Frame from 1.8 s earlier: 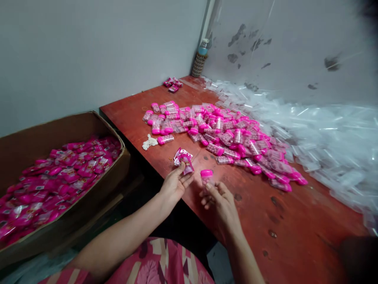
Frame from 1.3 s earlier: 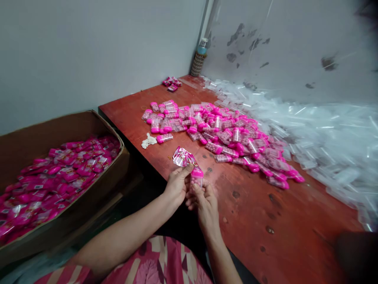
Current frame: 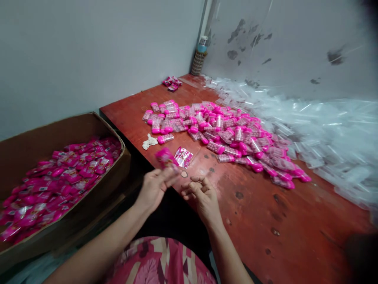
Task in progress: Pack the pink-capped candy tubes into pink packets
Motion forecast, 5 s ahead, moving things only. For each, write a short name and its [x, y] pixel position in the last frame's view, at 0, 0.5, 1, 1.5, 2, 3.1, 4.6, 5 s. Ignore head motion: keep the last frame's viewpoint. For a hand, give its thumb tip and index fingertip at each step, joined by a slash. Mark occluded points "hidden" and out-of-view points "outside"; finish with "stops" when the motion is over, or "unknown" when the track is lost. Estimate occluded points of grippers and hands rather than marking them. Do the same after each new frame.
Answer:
pink-capped candy tube: [226, 159] [226, 159] [226, 159] [228, 157] [220, 164] [195, 174] [185, 169] hidden
pink printed packet: hidden hidden [196, 163] [190, 175] [186, 164] [188, 164] [184, 166] hidden
left hand: [168, 168]/[170, 169] [186, 163]/[188, 155] [193, 169]/[192, 159] [193, 172]/[191, 175] [183, 160]/[183, 161] [188, 159]/[187, 164] [189, 178]/[189, 185] [172, 160]/[170, 150]
right hand: [192, 182]/[195, 180] [198, 179]/[197, 181] [199, 164]/[203, 159] [219, 152]/[229, 155] [220, 169]/[223, 167] [195, 178]/[198, 182] [191, 178]/[194, 181] [193, 174]/[192, 179]

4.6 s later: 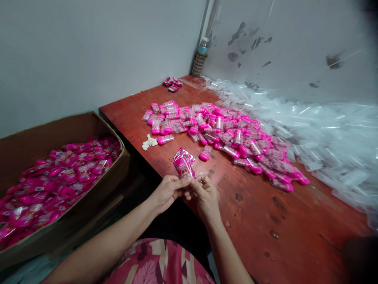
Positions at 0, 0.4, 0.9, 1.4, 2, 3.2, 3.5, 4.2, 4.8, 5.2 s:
pink-capped candy tube: [206, 153] [206, 153] [206, 153] [206, 153] [205, 154] [208, 178] [199, 177] [198, 175] [193, 170] hidden
pink printed packet: hidden hidden hidden [186, 161] [186, 167] [187, 163] [191, 163] [195, 165] [192, 168] hidden
left hand: [189, 180]/[189, 187] [172, 162]/[170, 151] [185, 164]/[190, 162] [185, 164]/[189, 161] [186, 168]/[185, 172] [185, 159]/[185, 161] [192, 161]/[190, 166] [201, 172]/[199, 179] [198, 180]/[197, 186] [153, 158]/[157, 148]
right hand: [191, 180]/[194, 183] [193, 176]/[192, 181] [195, 166]/[195, 166] [194, 165]/[196, 163] [204, 153]/[198, 149] [207, 182]/[207, 187] [196, 181]/[197, 184] [196, 183]/[194, 188] [197, 184]/[200, 182] [199, 179]/[199, 183]

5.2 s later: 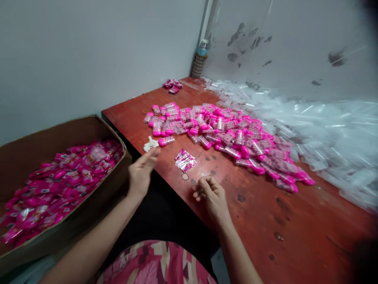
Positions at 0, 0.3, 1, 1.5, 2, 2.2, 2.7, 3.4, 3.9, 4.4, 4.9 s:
pink printed packet: hidden [188, 160] [192, 167] [184, 165] [184, 165] [185, 165] [192, 173] [172, 172] [172, 165] [192, 174] [202, 205]
bunch of pink-capped candy tubes: hidden hidden [281, 173] [281, 173] [260, 168] [234, 167] [236, 168] [225, 166] [232, 172] stops
left hand: [154, 160]/[158, 150] [186, 167]/[189, 161] [188, 168]/[189, 167] [182, 169]/[183, 166] [182, 169]/[183, 166] [184, 168]/[185, 166] [192, 175]/[190, 177] [173, 171]/[172, 175] [172, 166]/[173, 170] [189, 176]/[193, 175] [194, 205]/[201, 211]
right hand: [200, 180]/[200, 184] [200, 179]/[199, 184] [195, 163]/[202, 158] [250, 151]/[259, 145] [269, 161]/[270, 161] [245, 159]/[251, 157] [202, 172]/[203, 164] [216, 153]/[208, 148] [201, 148]/[195, 146] [195, 170]/[191, 165] [198, 193]/[194, 182]

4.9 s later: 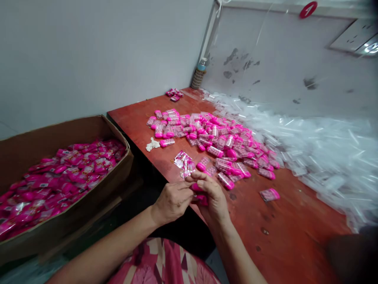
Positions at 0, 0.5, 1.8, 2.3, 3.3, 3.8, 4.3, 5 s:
pink printed packet: [200, 194] [195, 183] [188, 170] [188, 172] [191, 174] [191, 172] [147, 153] hidden
pink-capped candy tube: hidden hidden [194, 188] [192, 187] [192, 186] [191, 176] [148, 155] hidden
left hand: [193, 194]/[198, 200] [191, 181]/[196, 184] [184, 169]/[183, 171] [185, 168]/[184, 174] [196, 178]/[193, 184] [194, 178]/[194, 184] [153, 162]/[159, 161] [190, 181]/[194, 178]
right hand: [197, 183]/[193, 174] [195, 184]/[194, 173] [192, 190]/[192, 193] [190, 188]/[188, 190] [192, 188]/[188, 192] [193, 189]/[193, 186] [191, 184]/[192, 186] [203, 181]/[202, 181]

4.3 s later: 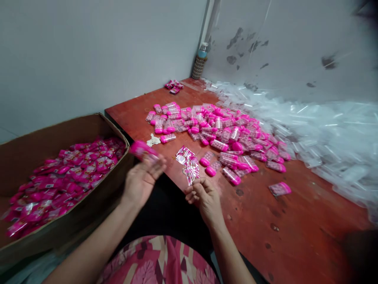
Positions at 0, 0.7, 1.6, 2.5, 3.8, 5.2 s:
pink-capped candy tube: [213, 169] [213, 169] [213, 169] [207, 182] [194, 176] hidden
pink printed packet: [192, 174] [194, 176] [191, 179] [184, 170] [193, 172] hidden
left hand: [150, 161]/[157, 159] [192, 177]/[197, 174] [191, 179]/[193, 182] [183, 165]/[182, 167] [198, 180]/[199, 186] [154, 143]/[151, 136]
right hand: [193, 182]/[194, 184] [207, 178]/[205, 177] [198, 176]/[198, 173] [208, 183]/[205, 187] [196, 191]/[197, 188] [193, 185]/[192, 190]

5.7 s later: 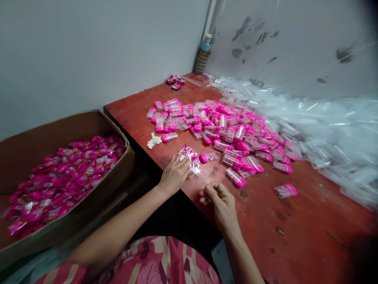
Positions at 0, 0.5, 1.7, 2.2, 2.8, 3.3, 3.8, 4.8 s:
pink-capped candy tube: [208, 157] [208, 157] [209, 167] [205, 167] [195, 172] [202, 175] [198, 195] [200, 183]
pink printed packet: [190, 162] [200, 168] [186, 174] [190, 172] [181, 181] [184, 178] [186, 173] [198, 173]
left hand: [193, 173]/[194, 162] [197, 177]/[203, 170] [192, 172]/[192, 176] [161, 198]/[154, 182] [184, 179]/[188, 180] [186, 176]/[187, 180] [185, 167]/[186, 171] [203, 181]/[201, 187]
right hand: [208, 187]/[207, 190] [207, 170]/[209, 166] [204, 172]/[201, 166] [200, 172]/[199, 169] [192, 177]/[191, 176] [197, 180]/[197, 175] [194, 201]/[193, 200] [196, 195]/[194, 197]

